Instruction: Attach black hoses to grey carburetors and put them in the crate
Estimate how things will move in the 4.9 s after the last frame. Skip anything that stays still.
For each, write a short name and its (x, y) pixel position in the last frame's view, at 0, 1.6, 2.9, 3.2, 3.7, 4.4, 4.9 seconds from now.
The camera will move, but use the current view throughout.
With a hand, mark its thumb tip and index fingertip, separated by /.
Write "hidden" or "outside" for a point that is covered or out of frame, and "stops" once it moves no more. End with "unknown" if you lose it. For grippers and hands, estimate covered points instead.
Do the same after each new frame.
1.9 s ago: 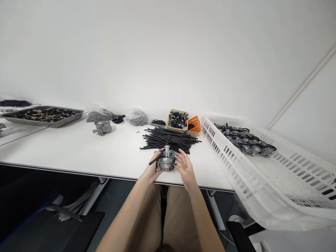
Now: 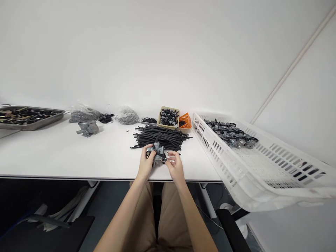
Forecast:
grey carburetor: (158, 155) (229, 139) (228, 140) hidden hidden hidden hidden
grey carburetor: (88, 129) (88, 129) (88, 129) (88, 129) (88, 129) (88, 129) (100, 132)
left hand: (156, 150)/(153, 146) (160, 152)/(164, 152) (161, 153)/(164, 153) (161, 154)/(164, 154) (162, 155)/(164, 156) (150, 155)/(152, 154) (96, 143)/(96, 134)
right hand: (166, 160)/(168, 154) (222, 148)/(217, 143) (225, 141)/(224, 137) (208, 127)/(204, 124) (175, 123)/(171, 121) (187, 155)/(187, 155) (182, 161)/(183, 153)

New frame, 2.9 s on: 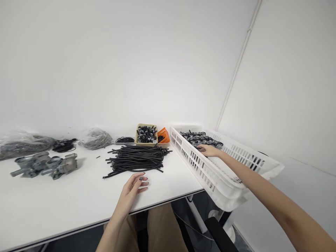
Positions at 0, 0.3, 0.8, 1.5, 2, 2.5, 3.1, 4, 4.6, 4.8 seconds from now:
grey carburetor: (62, 166) (62, 166) (62, 166) (62, 166) (60, 168) (70, 171) (143, 189) (147, 180) stops
metal cap with black rubber tip: hidden hidden hidden (167, 177) (165, 180) (165, 178) (167, 177) (152, 167) (153, 170) (153, 170)
left hand: (142, 177)/(145, 176) (142, 178)/(145, 177) (144, 179)/(146, 179) (129, 182)/(132, 180) (47, 185)/(47, 171) (67, 182)/(62, 181) (150, 178)/(145, 179) (153, 186)/(146, 171) stops
right hand: (199, 151)/(198, 147) (184, 140)/(180, 138) (154, 140)/(149, 138) (170, 172)/(169, 172) (165, 179)/(165, 170) (165, 180)/(165, 170) (167, 176)/(168, 168) (153, 168)/(151, 163) (153, 170)/(152, 168) (152, 171)/(152, 169)

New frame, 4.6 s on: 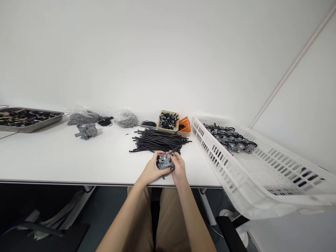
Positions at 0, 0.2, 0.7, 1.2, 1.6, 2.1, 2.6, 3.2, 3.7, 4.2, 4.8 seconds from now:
right hand: (171, 154)/(170, 152) (170, 155)/(170, 153) (170, 155)/(168, 152) (171, 155)/(169, 154) (168, 156)/(169, 154) (170, 155)/(167, 154) (171, 158)/(172, 156) (173, 156)/(170, 154) (173, 158)/(172, 154) (171, 159)/(173, 156) (173, 159)/(175, 158)

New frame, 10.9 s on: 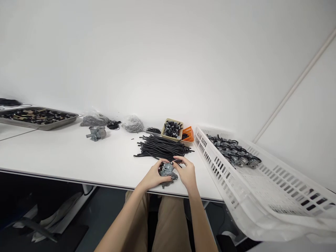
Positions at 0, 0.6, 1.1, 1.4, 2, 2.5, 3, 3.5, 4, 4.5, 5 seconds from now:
grey carburetor: (168, 172) (165, 174) (165, 174) (164, 173) (166, 172) (153, 164) (154, 165) (160, 168) (159, 167) (155, 164) (157, 164)
metal cap with black rubber tip: (176, 162) (173, 160) (173, 160) (172, 160) (171, 157) (151, 151) (153, 152) (160, 155) (158, 153) (152, 151) (155, 152)
black rubber hose: hidden hidden hidden hidden hidden hidden hidden (163, 147) (187, 129) (201, 159) (187, 169)
left hand: (171, 177)/(170, 164) (169, 174)/(168, 166) (168, 173)/(168, 164) (169, 172)/(168, 162) (159, 164)/(167, 155) (148, 155)/(157, 155) (150, 154)/(158, 156) (159, 160)/(162, 157) (156, 158)/(160, 157) (151, 155)/(155, 156) (155, 157)/(154, 154)
right hand: (174, 162)/(173, 158) (172, 162)/(173, 158) (173, 161)/(172, 157) (170, 162)/(169, 156) (169, 157)/(166, 155) (185, 155)/(183, 152) (174, 153)/(172, 150) (163, 150)/(160, 149) (186, 140)/(185, 135) (198, 155)/(198, 158) (168, 166)/(167, 167)

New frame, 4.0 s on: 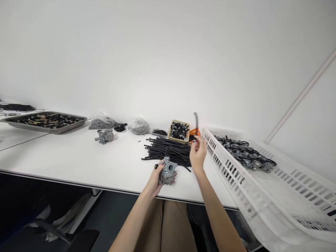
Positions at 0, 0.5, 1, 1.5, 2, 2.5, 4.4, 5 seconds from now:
grey carburetor: (168, 172) (164, 168) (166, 168) (164, 166) (163, 166) (163, 165) (171, 180) (166, 167)
metal cap with black rubber tip: (166, 156) (160, 154) (164, 156) (161, 155) (160, 154) (160, 155) (175, 165) (166, 155)
black rubber hose: (197, 131) (213, 163) (199, 173) (196, 173) (198, 182) (195, 187) (166, 163) (167, 171)
left hand: (166, 162)/(168, 160) (160, 159)/(163, 159) (165, 161)/(163, 157) (162, 159)/(160, 157) (162, 159)/(159, 157) (163, 159)/(159, 158) (166, 163)/(169, 169) (166, 162)/(161, 155)
right hand: (196, 143)/(194, 137) (209, 159)/(209, 162) (178, 170)/(177, 171) (175, 175)/(176, 175) (174, 174)/(179, 178) (172, 175)/(176, 179) (179, 185)/(178, 159) (178, 170)/(177, 168)

